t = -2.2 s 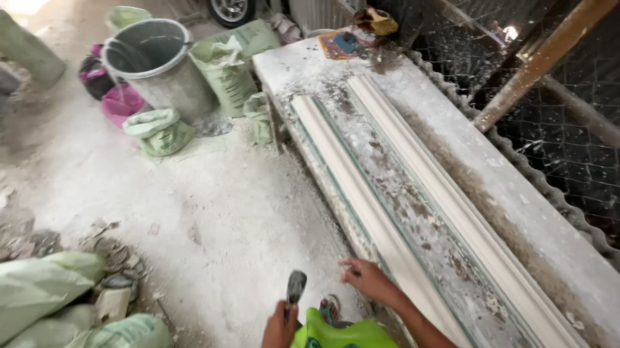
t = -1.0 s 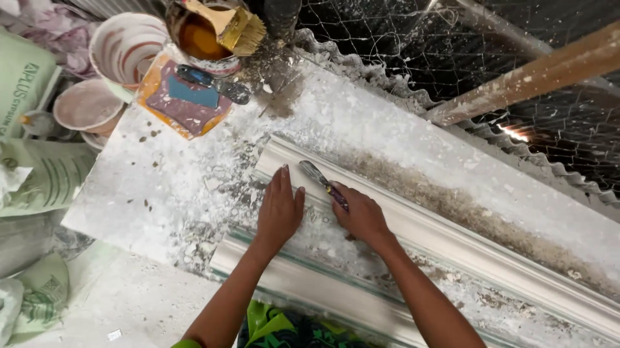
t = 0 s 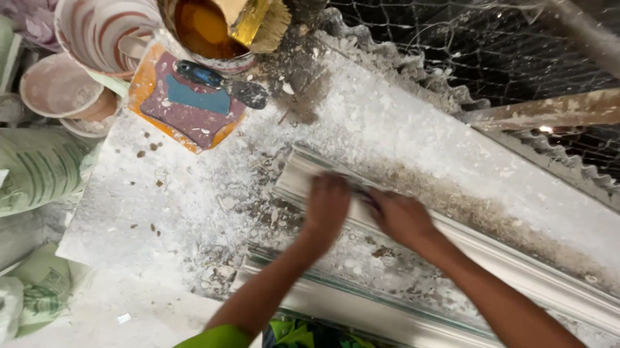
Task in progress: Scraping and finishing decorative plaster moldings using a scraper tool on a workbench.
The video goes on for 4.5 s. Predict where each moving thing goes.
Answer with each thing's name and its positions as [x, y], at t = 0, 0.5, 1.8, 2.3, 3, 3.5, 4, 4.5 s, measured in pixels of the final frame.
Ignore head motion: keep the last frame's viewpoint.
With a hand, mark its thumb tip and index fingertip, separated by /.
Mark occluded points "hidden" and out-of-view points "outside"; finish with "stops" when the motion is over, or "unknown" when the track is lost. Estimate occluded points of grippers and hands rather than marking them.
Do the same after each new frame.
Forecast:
metal scraper with purple handle: [358, 191] [334, 182] [353, 176] [295, 182] [326, 151] [408, 195] [371, 191] [406, 209]
left hand: [340, 190]/[335, 177] [301, 175]/[300, 152] [306, 188]/[299, 169] [298, 203]/[312, 189] [320, 156]/[320, 146] [407, 197]/[399, 195] [347, 191]/[367, 185] [392, 210]/[394, 206]
right hand: [366, 207]/[365, 190] [336, 196]/[336, 188] [359, 190]/[360, 187] [315, 212]/[311, 197] [422, 271]/[463, 271] [411, 270]/[456, 267] stops

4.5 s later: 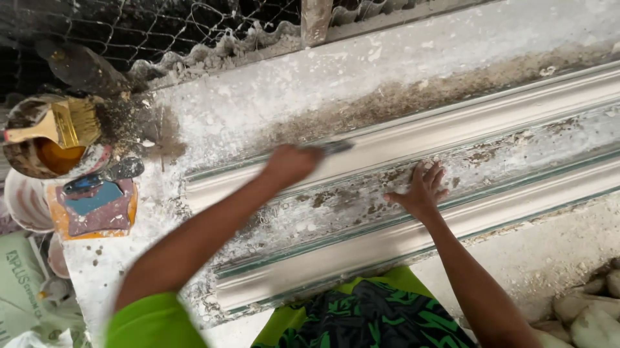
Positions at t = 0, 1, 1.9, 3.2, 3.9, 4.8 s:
metal scraper with purple handle: [325, 150] [269, 156] [318, 138] [307, 159] [306, 163] [301, 160]
left hand: [313, 160]/[314, 156] [268, 165]/[266, 156] [313, 144]/[308, 139] [281, 178]/[296, 157] [279, 179]/[297, 160] [269, 174]/[290, 157]
right hand: [383, 196]/[424, 159] [385, 197]/[425, 160] [372, 201]/[413, 168] [468, 177]/[511, 151] [468, 177]/[509, 149] [465, 176]/[505, 148]

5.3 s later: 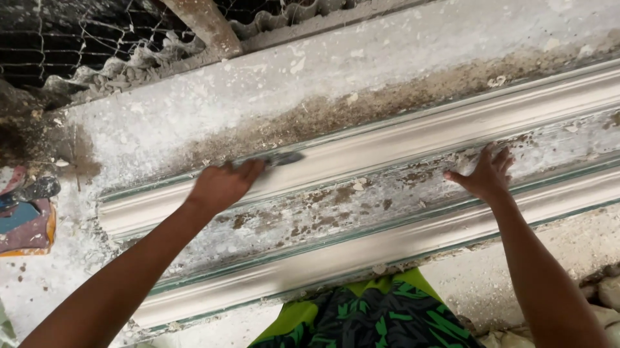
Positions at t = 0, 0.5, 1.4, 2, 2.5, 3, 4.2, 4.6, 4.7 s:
metal scraper with purple handle: [270, 161] [330, 137] [273, 148] [383, 118] [395, 104] [428, 101] [330, 121] [377, 105] [393, 100]
left hand: [241, 177]/[262, 157] [323, 149]/[329, 141] [265, 157]/[260, 149] [371, 128]/[363, 135] [388, 111]/[379, 109] [413, 106]/[419, 99] [329, 128]/[315, 120] [402, 100]/[396, 104] [394, 102]/[375, 102]
right hand: [444, 176]/[494, 141] [442, 173]/[492, 137] [435, 170]/[486, 137] [436, 170]/[483, 139] [431, 164]/[485, 136] [505, 152]/[522, 132] [504, 146]/[544, 128] stops

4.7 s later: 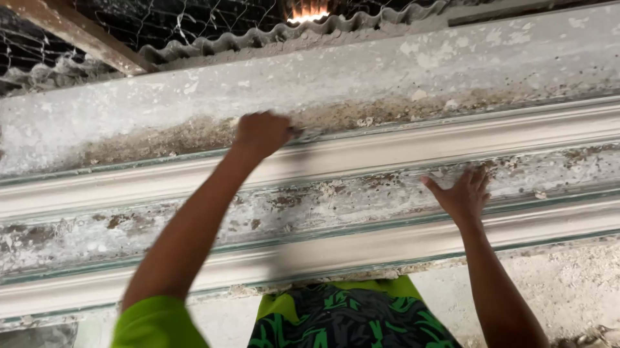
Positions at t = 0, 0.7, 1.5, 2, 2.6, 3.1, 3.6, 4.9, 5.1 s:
metal scraper with purple handle: [295, 132] [336, 137] [416, 120] [330, 137] [521, 106] [356, 150] [532, 137] [412, 133] [387, 135]
left hand: [294, 135]/[280, 134] [336, 143]/[334, 136] [395, 131]/[392, 132] [326, 144]/[316, 139] [512, 108]/[498, 113] [331, 158]/[355, 147] [517, 145]/[519, 134] [412, 138]/[404, 128] [378, 145]/[369, 132]
right hand: [424, 181]/[475, 165] [431, 184]/[479, 168] [427, 180]/[478, 164] [427, 177]/[476, 162] [450, 192]/[474, 175] [545, 182]/[587, 162] [545, 187]/[598, 166] [538, 186]/[589, 166] [536, 184]/[586, 164]

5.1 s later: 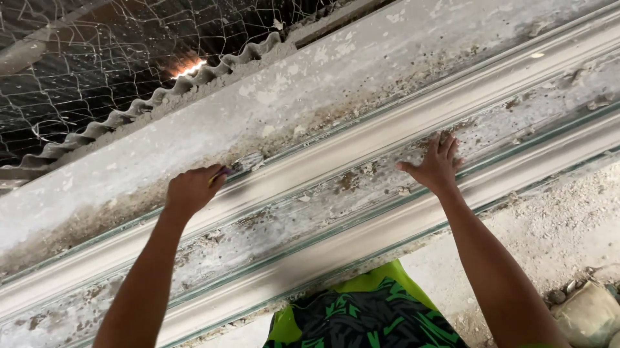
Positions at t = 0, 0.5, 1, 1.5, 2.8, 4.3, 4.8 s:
metal scraper with purple handle: [234, 168] [394, 104] [367, 108] [463, 82] [452, 114] [483, 94] [493, 92]
left hand: [223, 181]/[219, 170] [384, 109]/[381, 113] [361, 115]/[350, 115] [456, 89]/[452, 82] [428, 129]/[442, 110] [474, 102]/[476, 100] [481, 105]/[476, 92]
right hand: [396, 166]/[439, 132] [397, 167]/[438, 135] [405, 158]/[450, 127] [518, 139]/[527, 120] [595, 114]/outside [579, 118]/outside [578, 124]/outside

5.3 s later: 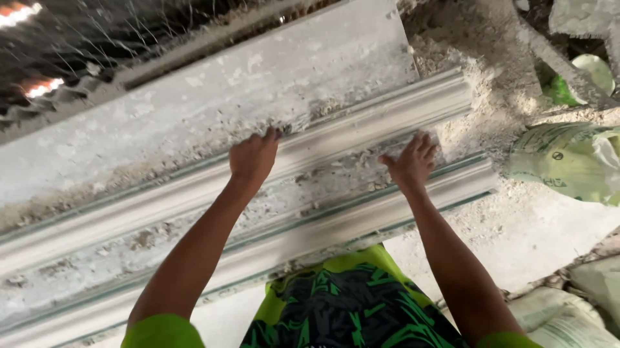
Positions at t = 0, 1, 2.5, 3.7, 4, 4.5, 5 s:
metal scraper with purple handle: [286, 130] [296, 119] [284, 129] [354, 111] [325, 121] [382, 105] [370, 115]
left hand: [279, 138]/[273, 129] [291, 132]/[284, 122] [276, 134]/[270, 128] [342, 123]/[350, 109] [312, 132]/[316, 120] [356, 112]/[379, 103] [348, 130]/[359, 117]
right hand: [380, 160]/[424, 135] [397, 155]/[420, 134] [387, 147]/[411, 133] [427, 137]/[422, 139] [425, 136]/[421, 139] [421, 134]/[420, 136] [417, 132]/[418, 137]

